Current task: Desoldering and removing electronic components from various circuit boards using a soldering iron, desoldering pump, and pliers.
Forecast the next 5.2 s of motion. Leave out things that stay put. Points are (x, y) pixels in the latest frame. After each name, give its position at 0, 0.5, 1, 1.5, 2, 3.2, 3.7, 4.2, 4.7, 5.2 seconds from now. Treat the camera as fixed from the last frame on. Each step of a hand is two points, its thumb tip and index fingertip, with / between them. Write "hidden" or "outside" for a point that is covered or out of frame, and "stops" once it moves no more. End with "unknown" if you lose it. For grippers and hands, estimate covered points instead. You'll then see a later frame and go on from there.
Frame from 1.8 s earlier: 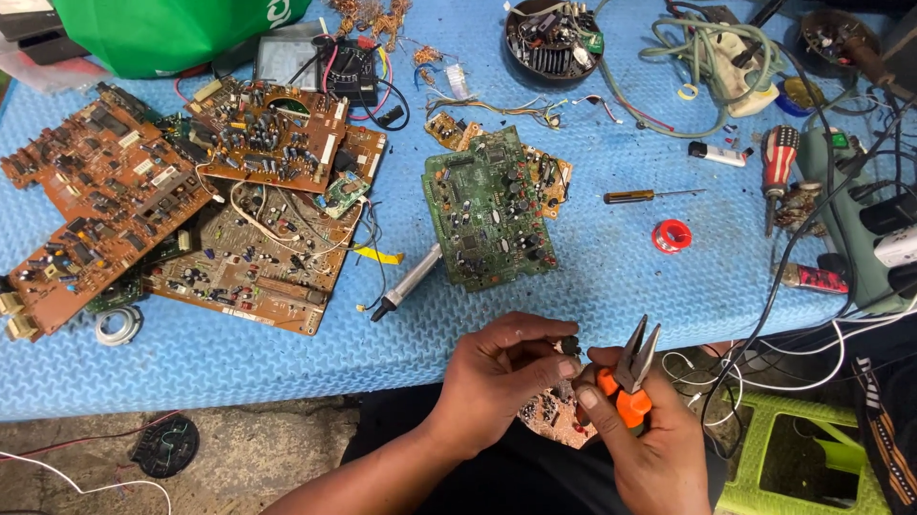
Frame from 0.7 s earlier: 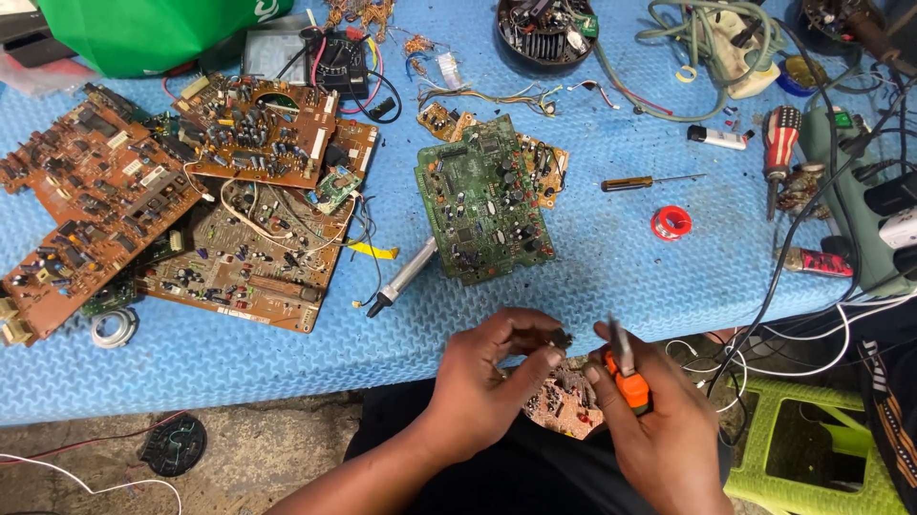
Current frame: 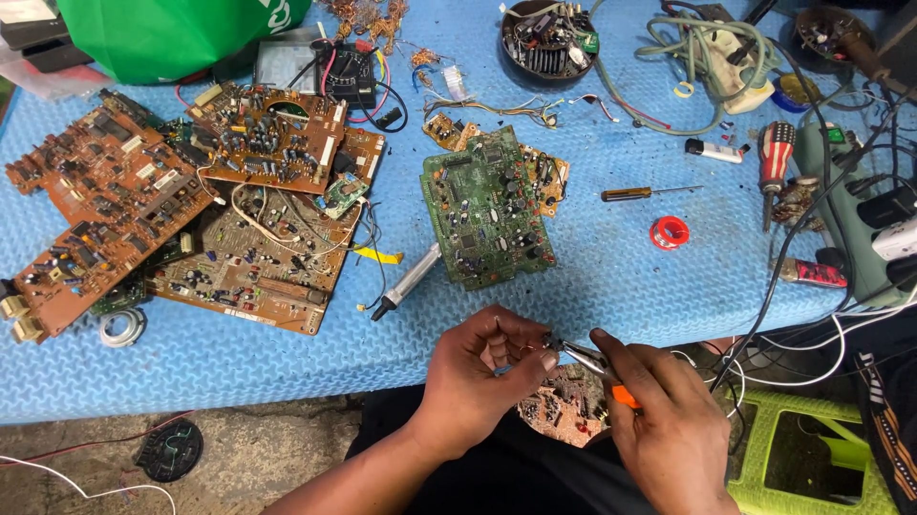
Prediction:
orange-handled needle-nose pliers: (613, 382) (620, 373) (629, 375) (635, 375) (639, 370) (638, 382) (610, 392) (619, 389) (622, 388) (613, 388)
small transformer coil component: (552, 345) (550, 353) (552, 357) (553, 365) (556, 353) (563, 334) (575, 348) (575, 354) (572, 358) (583, 346)
left hand: (549, 357)/(542, 340) (548, 364)/(545, 352) (549, 365)/(552, 356) (550, 369)/(551, 364) (551, 355)/(565, 345) (557, 348)/(559, 322) (560, 356)/(573, 338) (562, 364)/(573, 348) (564, 370)/(575, 342) (581, 364)/(582, 342)
right hand: (615, 370)/(602, 334) (623, 370)/(601, 334) (627, 370)/(606, 335) (628, 368)/(602, 334) (637, 370)/(602, 333) (603, 381)/(632, 320) (581, 384)/(598, 321) (598, 373)/(612, 321) (604, 374)/(611, 330) (588, 370)/(610, 332)

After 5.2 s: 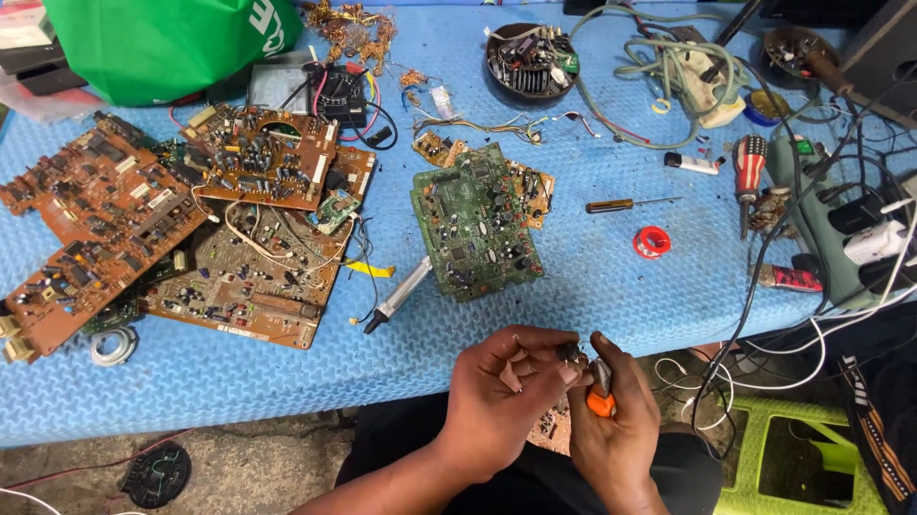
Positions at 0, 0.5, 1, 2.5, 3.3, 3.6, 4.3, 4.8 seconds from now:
orange-handled needle-nose pliers: (602, 395) (622, 387) (604, 389) (565, 408) (644, 304) (615, 262) stops
small transformer coil component: (570, 353) (520, 318) (528, 327) (539, 342) (511, 315) (509, 317) (524, 318) (556, 333)
left hand: (569, 371)/(569, 349) (523, 336)/(517, 309) (523, 336)/(537, 307) (538, 356)/(540, 329) (494, 315)/(513, 291) (498, 327)/(511, 295) (514, 328)/(519, 307) (528, 332)/(540, 336)
right hand: (578, 378)/(598, 340) (585, 383)/(618, 316) (570, 384)/(586, 323) (534, 409)/(534, 378) (622, 311)/(638, 280) (597, 271)/(618, 237) (564, 330)/(566, 279) (571, 353)/(571, 309)

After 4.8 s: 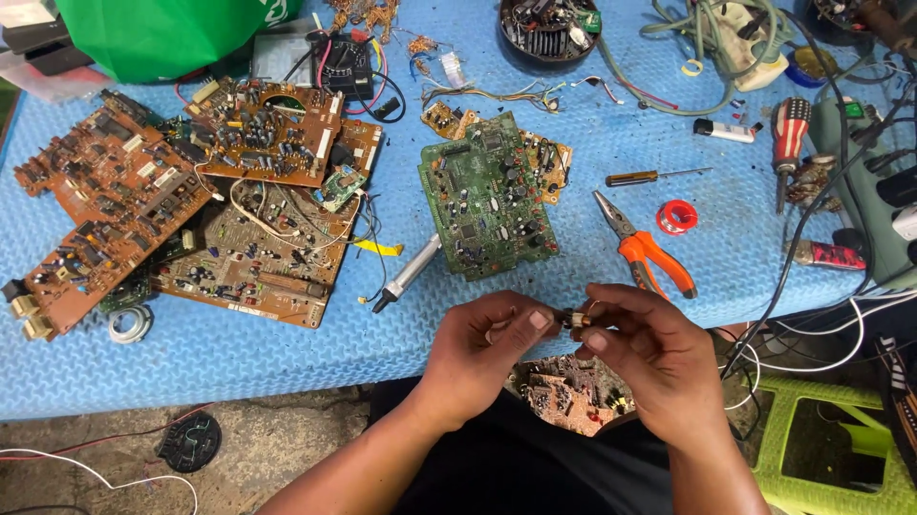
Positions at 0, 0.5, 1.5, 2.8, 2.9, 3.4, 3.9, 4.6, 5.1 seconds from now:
small transformer coil component: (573, 319) (573, 321) (566, 335) (553, 323) (559, 334) (551, 323) (561, 337) (558, 326) (564, 343)
left hand: (542, 319)/(556, 322) (554, 330)/(563, 311) (557, 345)/(562, 326) (538, 326)/(551, 323) (544, 336)/(559, 338) (535, 331)/(546, 317) (548, 346)/(559, 328) (543, 330)/(554, 323) (549, 345)/(566, 339)
right hand: (589, 339)/(590, 293) (597, 344)/(589, 304) (589, 347)/(575, 336) (627, 337)/(620, 328) (633, 325)/(627, 318) (605, 357)/(613, 302) (595, 347)/(590, 333) (606, 350)/(605, 325) (607, 340)/(600, 332)

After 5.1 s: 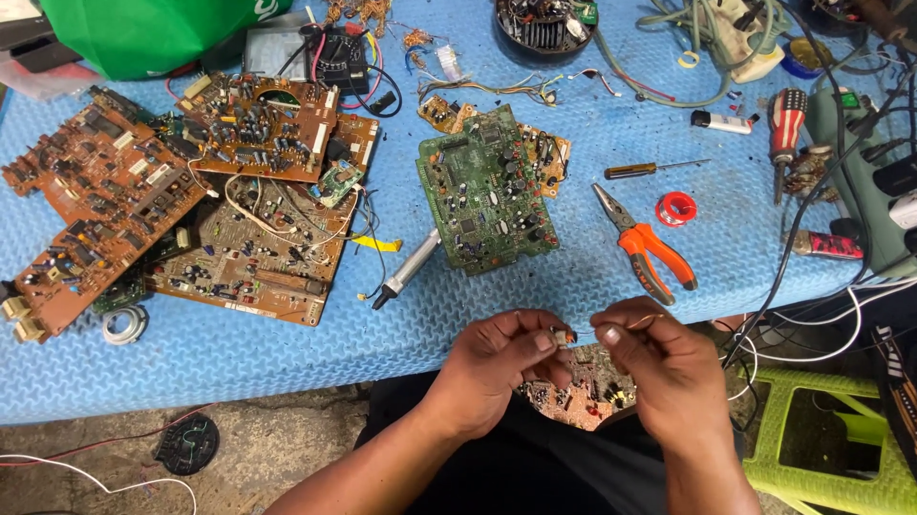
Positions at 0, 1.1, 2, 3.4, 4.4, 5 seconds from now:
thin copper wire strand: (630, 323) (595, 312) (608, 315) (608, 318) (606, 325) (600, 340)
left hand: (548, 338)/(565, 332) (544, 331)/(555, 327) (549, 338)/(557, 329) (542, 333)/(553, 324) stops
right hand: (605, 332)/(598, 325) (595, 330)/(586, 307) (589, 334)/(580, 330) (596, 330)/(587, 324) (586, 341)/(573, 329) (589, 344)/(575, 341)

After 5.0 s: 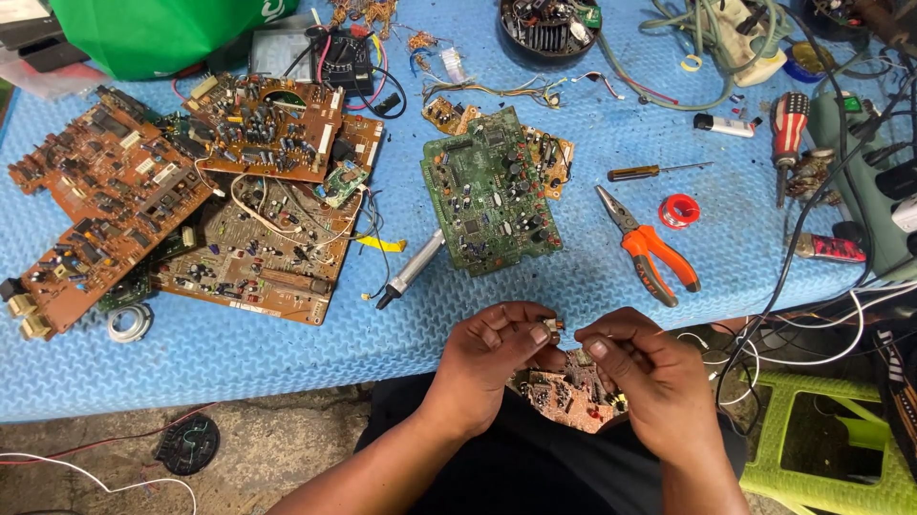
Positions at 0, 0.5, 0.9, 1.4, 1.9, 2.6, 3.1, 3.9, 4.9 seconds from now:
small transformer coil component: (553, 326) (563, 337) (571, 345) (559, 329) (563, 337) (555, 343) (553, 334) (562, 352) (549, 332)
thin copper wire strand: (605, 339) (617, 322) (621, 319) (633, 309) (632, 332) (643, 335) (599, 329) (597, 310) (612, 323)
left hand: (544, 329)/(552, 318) (548, 344)/(556, 332) (560, 355)/(567, 337) (552, 340)/(552, 323) (554, 354)/(555, 335) (549, 354)/(552, 339) (550, 346)/(548, 334) (553, 363)/(550, 349) (542, 340)/(546, 329)
right hand: (594, 343)/(579, 340) (603, 326)/(592, 322) (614, 324)/(605, 322) (627, 316)/(611, 313) (593, 348)/(582, 343) (598, 325)/(589, 330) (596, 342)/(588, 321) (594, 325)/(584, 319) (600, 343)/(596, 336)

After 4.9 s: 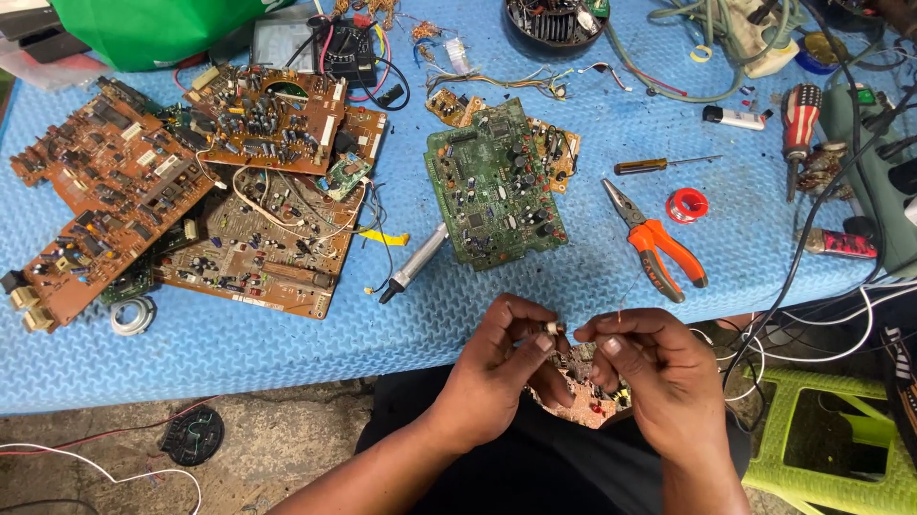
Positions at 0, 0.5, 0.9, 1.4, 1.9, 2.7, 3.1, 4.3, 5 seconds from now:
small transformer coil component: (555, 328) (553, 330) (544, 325) (535, 307) (535, 311) (535, 318) (514, 286) (497, 257) (513, 280)
thin copper wire strand: (619, 319) (621, 313) (623, 313) (630, 334) (647, 335) (693, 311) (685, 317) hidden hidden
left hand: (547, 336)/(551, 324) (546, 338)/(548, 329) (538, 332)/(543, 324) (529, 315)/(530, 305) (530, 323)/(530, 309) (531, 329)/(533, 314) (514, 297)/(522, 277) (488, 269)/(484, 243) (500, 284)/(501, 258)
right hand: (606, 339)/(602, 332) (620, 322)/(619, 316) (625, 321)/(624, 316) (625, 347)/(624, 337) (639, 350)/(638, 342) (683, 329)/(674, 322) (704, 315)/(702, 304) (589, 217)/(584, 189) (527, 301)/(529, 272)

